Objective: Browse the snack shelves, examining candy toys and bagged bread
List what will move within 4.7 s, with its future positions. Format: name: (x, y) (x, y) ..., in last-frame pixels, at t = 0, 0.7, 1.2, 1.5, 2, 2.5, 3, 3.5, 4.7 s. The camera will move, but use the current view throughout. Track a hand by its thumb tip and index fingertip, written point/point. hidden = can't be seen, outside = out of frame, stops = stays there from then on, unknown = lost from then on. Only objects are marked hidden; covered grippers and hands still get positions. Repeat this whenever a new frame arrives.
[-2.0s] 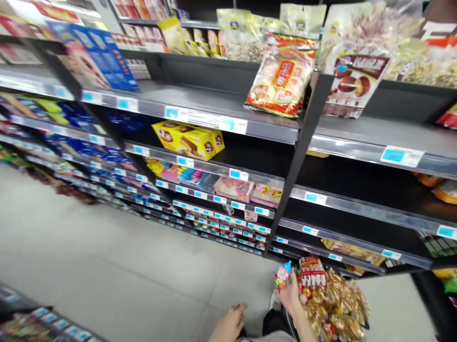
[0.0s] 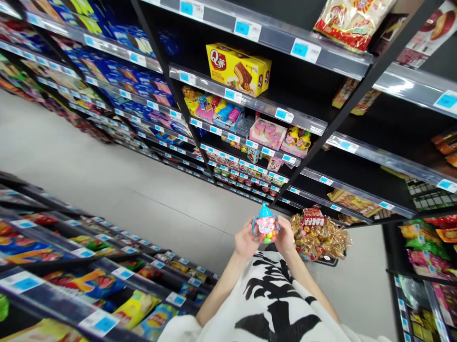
bottle-shaped candy toy with blue lid: (266, 224) (267, 223) (278, 223) stops
left hand: (252, 224)/(254, 224) (258, 222)/(257, 222) (267, 225)/(267, 215) (272, 232)/(267, 217) (271, 230)/(265, 217) (274, 232)/(266, 216) (272, 231)/(270, 224) (269, 230)/(269, 230) (270, 214)/(267, 215)
right hand: (277, 219)/(278, 230) (279, 219)/(280, 230) (287, 223)/(288, 235) (283, 223)/(284, 237) (280, 222)/(281, 236) (281, 222)/(281, 234) (287, 220)/(286, 232) (287, 219)/(286, 231) (281, 210)/(282, 220)

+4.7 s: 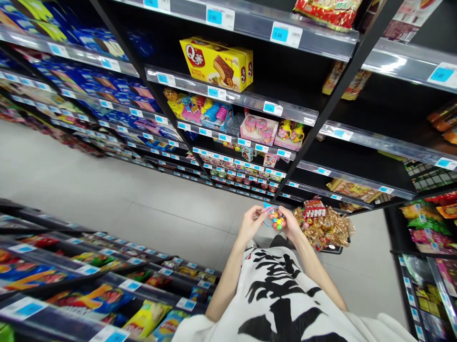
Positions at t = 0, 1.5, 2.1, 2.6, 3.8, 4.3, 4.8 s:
left hand: (268, 212)/(266, 213) (280, 233)/(288, 236) stops
right hand: (279, 207)/(281, 216) (279, 202)/(277, 196) stops

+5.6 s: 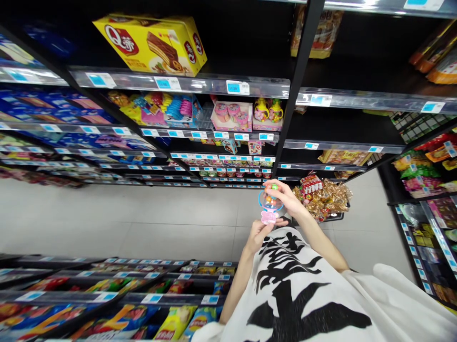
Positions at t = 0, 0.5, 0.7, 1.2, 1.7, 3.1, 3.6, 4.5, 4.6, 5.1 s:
bottle-shaped candy toy with blue lid: (270, 200) (270, 201) (270, 201) (270, 201) (270, 201) (270, 200) (270, 200) (262, 192) (260, 196) (243, 207)
left hand: (273, 223)/(283, 220) (273, 224)/(283, 220) (273, 223)/(283, 221) (273, 223)/(282, 221) (274, 223)/(283, 222) (274, 224)/(283, 221) (273, 226)/(282, 220) (254, 214)/(241, 199) (253, 213)/(251, 199) (236, 209)/(247, 205)
right hand: (266, 190)/(264, 186) (266, 190)/(264, 186) (265, 190)/(264, 186) (265, 190)/(264, 186) (266, 190)/(264, 186) (266, 190)/(264, 186) (267, 189)/(265, 186) (265, 201)/(268, 189) (258, 207)/(264, 196) (248, 224)/(254, 203)

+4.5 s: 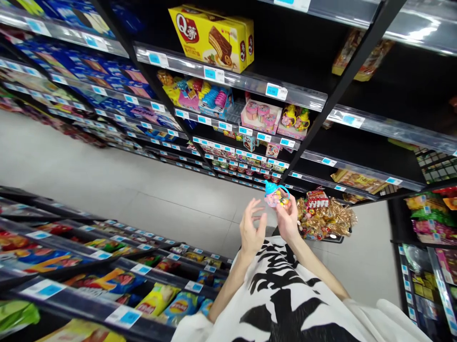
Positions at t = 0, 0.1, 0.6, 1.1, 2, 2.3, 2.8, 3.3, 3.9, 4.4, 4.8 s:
bottle-shaped candy toy with blue lid: (276, 196) (274, 199) (255, 205) (255, 203) (269, 192) (268, 190) (285, 188) (285, 186) (294, 184) (315, 188) (320, 191)
left hand: (264, 214)/(254, 197) (264, 213)/(264, 200) (249, 205)/(259, 204) (251, 205)/(256, 202) (269, 194)/(267, 189) (272, 201)/(262, 184) (274, 197)/(273, 186) (273, 188)/(274, 185) (289, 184)/(285, 182) (315, 181)/(313, 175) (324, 195)/(321, 186)
right hand: (277, 204)/(282, 194) (270, 209)/(278, 199) (256, 223)/(268, 204) (257, 215)/(267, 195) (276, 201)/(280, 198) (262, 206)/(275, 187) (286, 188)/(284, 185) (287, 186)/(283, 184) (298, 180)/(293, 181) (312, 193)/(311, 186) (320, 196)/(316, 190)

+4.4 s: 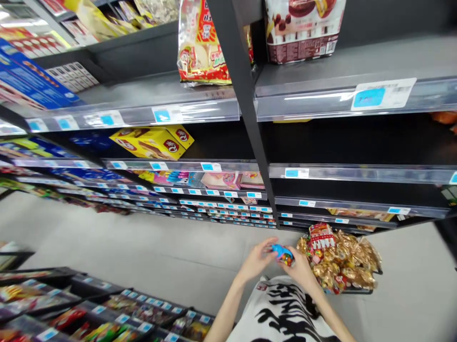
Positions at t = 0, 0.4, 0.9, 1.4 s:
bottle-shaped candy toy with blue lid: (282, 255) (290, 255) (299, 256) (248, 198)
left hand: (275, 249)/(277, 237) (293, 264)/(291, 248) (300, 266)/(300, 248) (250, 199)/(250, 191)
right hand: (282, 260)/(281, 248) (291, 262)/(288, 252) (299, 263)/(297, 252) (325, 273)/(321, 264)

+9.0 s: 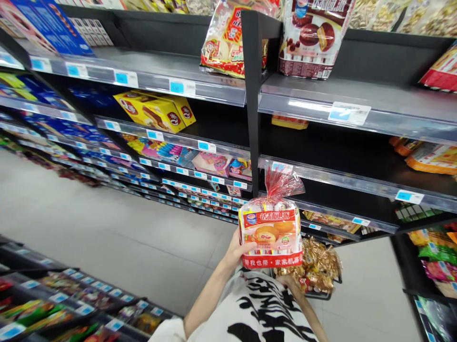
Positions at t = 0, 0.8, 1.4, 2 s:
red and clear bag of bread cakes: (271, 231) (276, 231) (305, 220) (308, 220)
left hand: (255, 244)/(254, 225) (260, 242)/(260, 222) (272, 236)/(270, 216) (275, 240)/(273, 218)

